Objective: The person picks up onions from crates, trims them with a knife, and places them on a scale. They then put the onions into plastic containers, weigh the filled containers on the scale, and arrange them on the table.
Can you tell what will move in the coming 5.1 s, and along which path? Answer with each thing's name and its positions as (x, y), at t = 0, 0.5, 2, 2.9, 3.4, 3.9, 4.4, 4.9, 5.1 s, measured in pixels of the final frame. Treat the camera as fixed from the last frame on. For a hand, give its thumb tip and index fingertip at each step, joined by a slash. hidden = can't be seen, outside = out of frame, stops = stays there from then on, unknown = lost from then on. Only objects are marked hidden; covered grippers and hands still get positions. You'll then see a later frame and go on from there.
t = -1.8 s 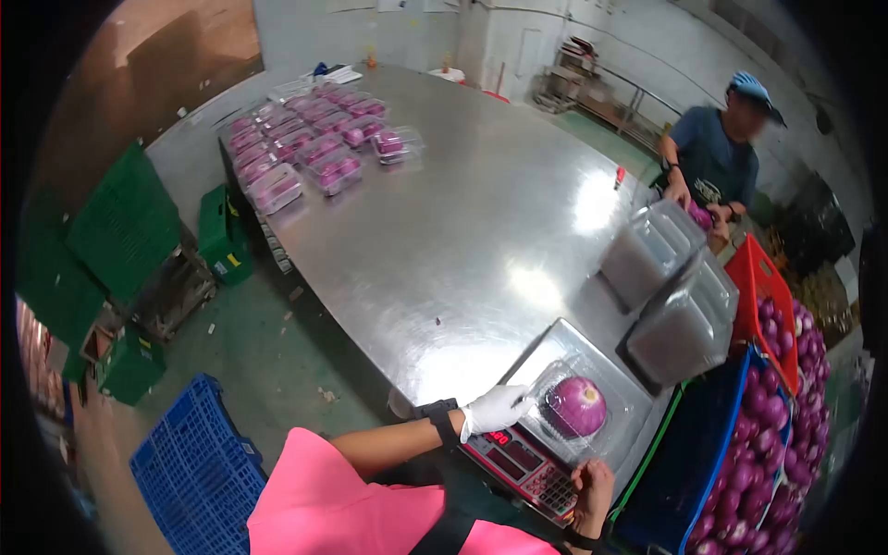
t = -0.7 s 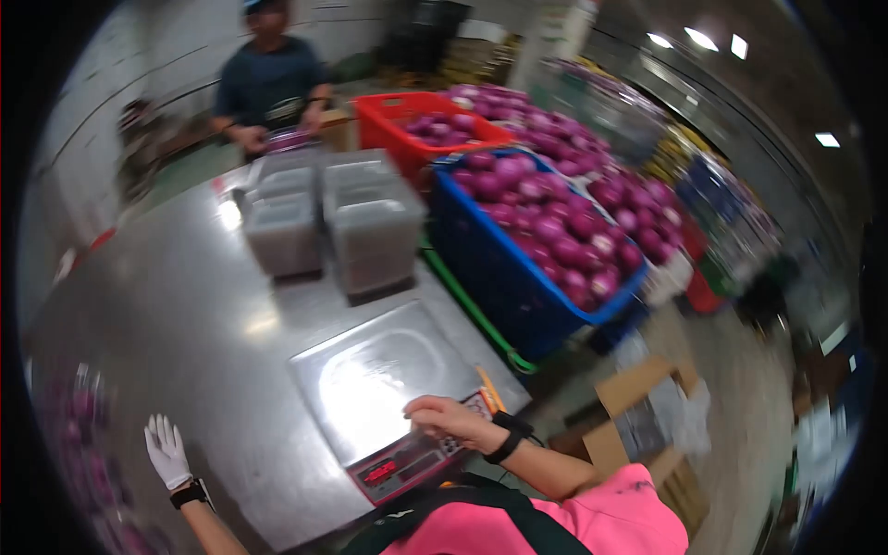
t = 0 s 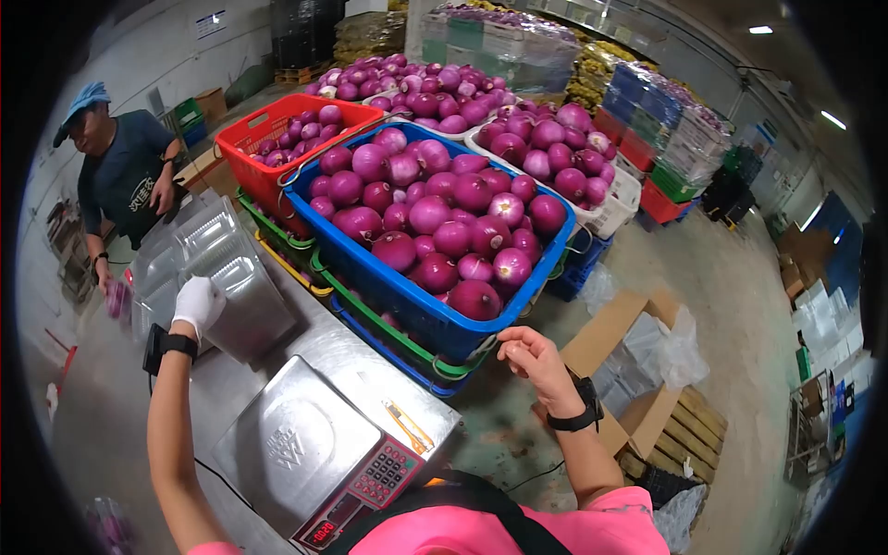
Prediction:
clear plastic clamshell box: hidden (160, 366) (261, 455) stops
knife with yellow-orange handle: (407, 423) (407, 423) (407, 423) (407, 423) (407, 423) (415, 411) (413, 434) (430, 415) (397, 396)
red onion: (394, 251) (394, 251) (384, 375) (413, 419) (393, 445) (371, 455) (383, 448) (372, 456) (376, 457)
left hand: (216, 290)/(212, 299) (182, 434)/(182, 438) (332, 393)/(336, 374) (448, 456)/(379, 401) (360, 458)/(377, 428) (311, 470)/(360, 442) (402, 472)/(357, 444) (394, 475)/(339, 451) (388, 480)/(340, 444)
right hand: (508, 346)/(501, 337) (454, 269)/(454, 248) (378, 352)/(342, 394) (422, 396)/(397, 402) (411, 396)/(412, 401) (407, 408)/(413, 400) (431, 445)/(429, 431) (443, 425)/(452, 419) (411, 412)/(416, 403)

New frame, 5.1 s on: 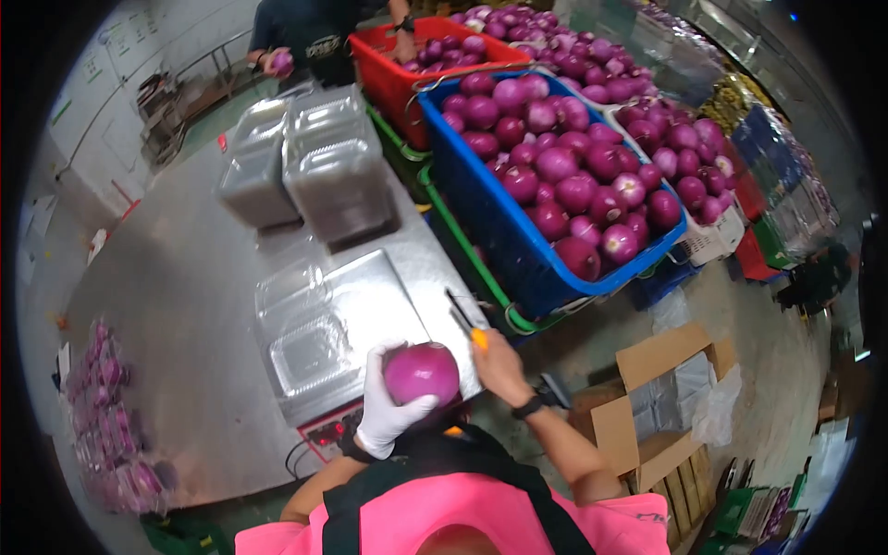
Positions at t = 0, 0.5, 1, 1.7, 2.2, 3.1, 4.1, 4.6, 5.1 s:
clear plastic clamshell box: (302, 330) (302, 330) (302, 330) (302, 330) (302, 330) (303, 352) (244, 396) (163, 481) (159, 483)
knife with yellow-orange handle: (469, 323) (445, 342) stops
red onion: (422, 376) (386, 389) (384, 396) (375, 398) (216, 362) (282, 370) (237, 419) (167, 491) hidden
red onion: hidden hidden (483, 104) (520, 109) (322, 303) (308, 337) (243, 378) (157, 472) hidden
left hand: (436, 399)/(401, 345) (329, 377)/(389, 358) (324, 378)/(382, 356) (325, 400)/(366, 365) (238, 387)/(206, 328) (265, 398)/(269, 395) (242, 448)/(255, 451) (175, 501)/(176, 497) (176, 263)/(190, 247)
right hand: (475, 345)/(483, 338) (572, 246)/(562, 255) (468, 109)/(490, 88) (511, 131)/(536, 92) (318, 329)/(318, 276) (359, 349)/(361, 372) (288, 389)/(292, 403) (279, 396)/(279, 397) (349, 370)/(345, 362)

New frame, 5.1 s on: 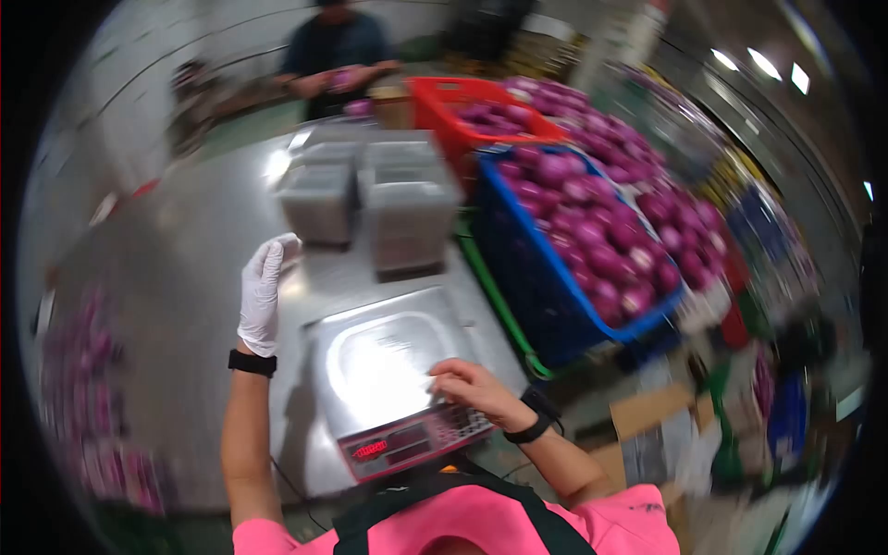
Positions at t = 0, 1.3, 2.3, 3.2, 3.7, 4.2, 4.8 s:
knife with yellow-orange handle: (489, 381) (489, 381) (487, 356) (530, 350) (531, 390) (483, 356) (495, 372)
red onion: hidden (638, 230) (491, 390) (500, 395) (513, 391) (509, 396) (535, 379)
left hand: (273, 246)/(287, 235) (401, 414)/(402, 405) (488, 390)/(487, 372) (509, 399)/(494, 374) (531, 399)/(506, 369) (513, 403)/(496, 369) (541, 384)/(519, 356)
right hand: (440, 381)/(429, 376) (641, 230)/(642, 221) (498, 378)/(504, 370) (532, 374)/(531, 364) (546, 396)/(550, 393) (490, 377)/(499, 366) (660, 247)/(663, 249)

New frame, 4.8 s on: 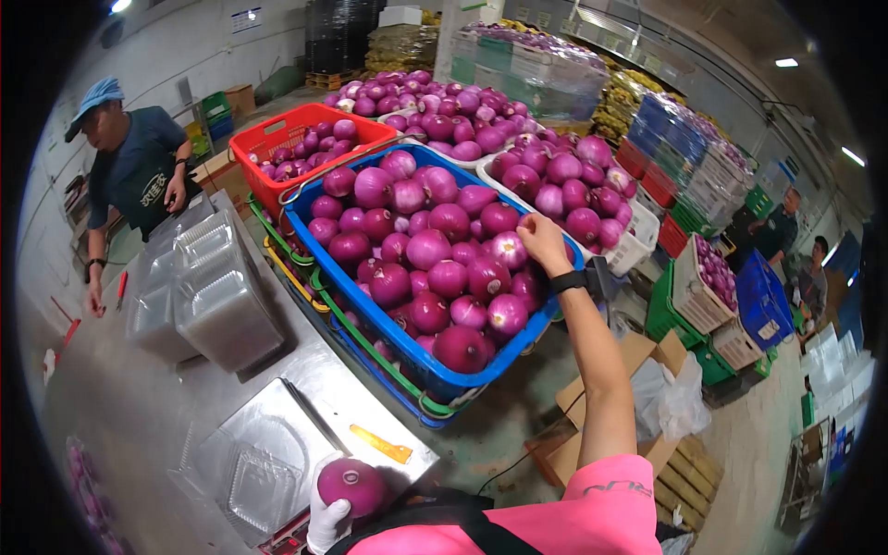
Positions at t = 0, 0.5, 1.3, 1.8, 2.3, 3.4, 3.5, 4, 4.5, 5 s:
red onion: (351, 487) (350, 477) (328, 498) (335, 493) (325, 507) outside outside (231, 512) (249, 513) (244, 507)
red onion: hidden hidden hidden hidden (370, 214) (292, 406) (293, 407) (235, 452) (250, 474) (256, 471)
left hand: (345, 502)/(338, 458) (348, 480)/(331, 447) (314, 509)/(304, 479) (323, 501)/(313, 466) (305, 517)/(295, 494) outside/(194, 542) outside/(194, 540) (243, 530)/(200, 503) (169, 495)/(178, 486) (249, 545)/(254, 540)
right hand: (518, 228)/(525, 227) (491, 198)/(504, 194) (416, 252)/(434, 230) (381, 229)/(405, 214) (355, 224)/(367, 205) (286, 388)/(263, 418) (289, 387)/(264, 418) (236, 483)/(216, 438) (270, 464)/(279, 454) (281, 478)/(289, 489)

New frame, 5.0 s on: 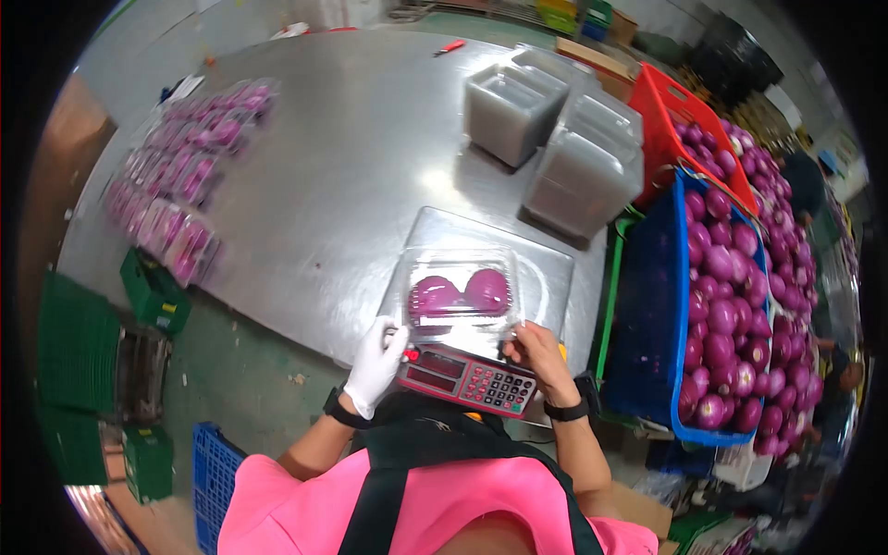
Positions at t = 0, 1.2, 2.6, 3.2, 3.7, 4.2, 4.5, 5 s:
clear plastic clamshell box: (459, 293) (462, 287) (231, 192) stops
clear plastic clamshell box: hidden hidden (602, 140) (566, 99) (484, 277) stops
large red onion: (753, 286) (753, 286) (753, 286) (753, 286) (738, 264) (737, 261) (764, 263) (670, 309)
left hand: (404, 329)/(406, 328) (392, 313)/(406, 314) (602, 167)/(599, 167) (592, 123)/(592, 122) (513, 372)/(513, 341) (561, 334)/(564, 318) (544, 321)/(533, 295) (652, 383)/(693, 321)
right hand: (516, 326)/(507, 339) (499, 320)/(513, 292) (690, 426)/(698, 410) (767, 343)/(766, 339) (737, 276)/(748, 247) (734, 275)/(748, 249) (783, 272)/(775, 254) (715, 311)/(684, 289)

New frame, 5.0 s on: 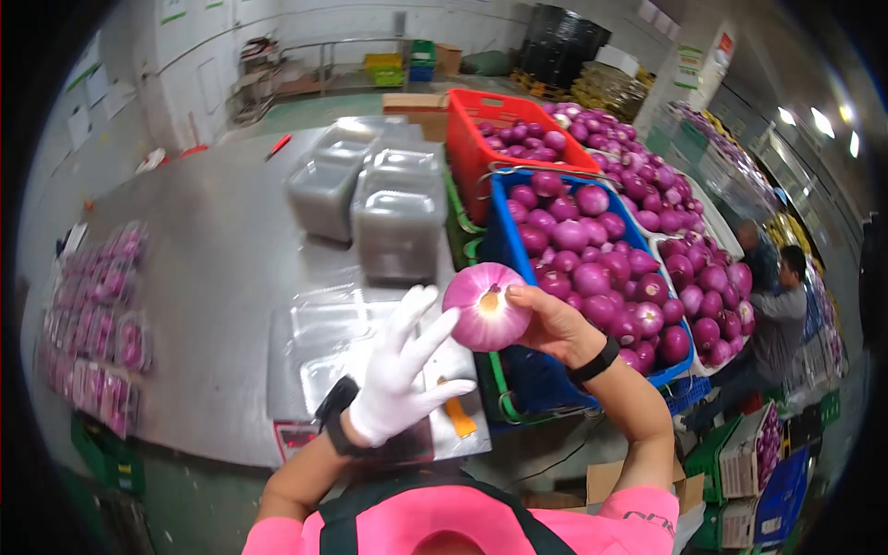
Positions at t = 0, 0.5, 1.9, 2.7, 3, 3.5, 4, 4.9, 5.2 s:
knife with yellow-orange handle: (455, 408) (455, 408) (433, 392) (485, 378) (445, 393) (496, 378) (448, 377) (448, 395) (448, 395)
large red onion: (487, 307) (302, 369) (392, 385) (379, 389) (381, 376) (407, 386) (333, 371) (343, 375) (327, 380)
left hand: (465, 383)/(455, 315) (256, 346)/(305, 346) (361, 354)/(394, 360) (351, 360)/(380, 360) (361, 367)/(371, 349) (390, 372)/(400, 358) (344, 394)/(335, 342) (353, 392)/(356, 358) (330, 405)/(327, 353)
right hand: (509, 289)/(482, 284) (353, 372)/(350, 377) (446, 405)/(459, 404) (476, 383)/(478, 394) (416, 395)/(427, 382) (460, 386)/(463, 386) (451, 407)/(458, 382) (382, 397)/(392, 364) (387, 401)/(395, 368)

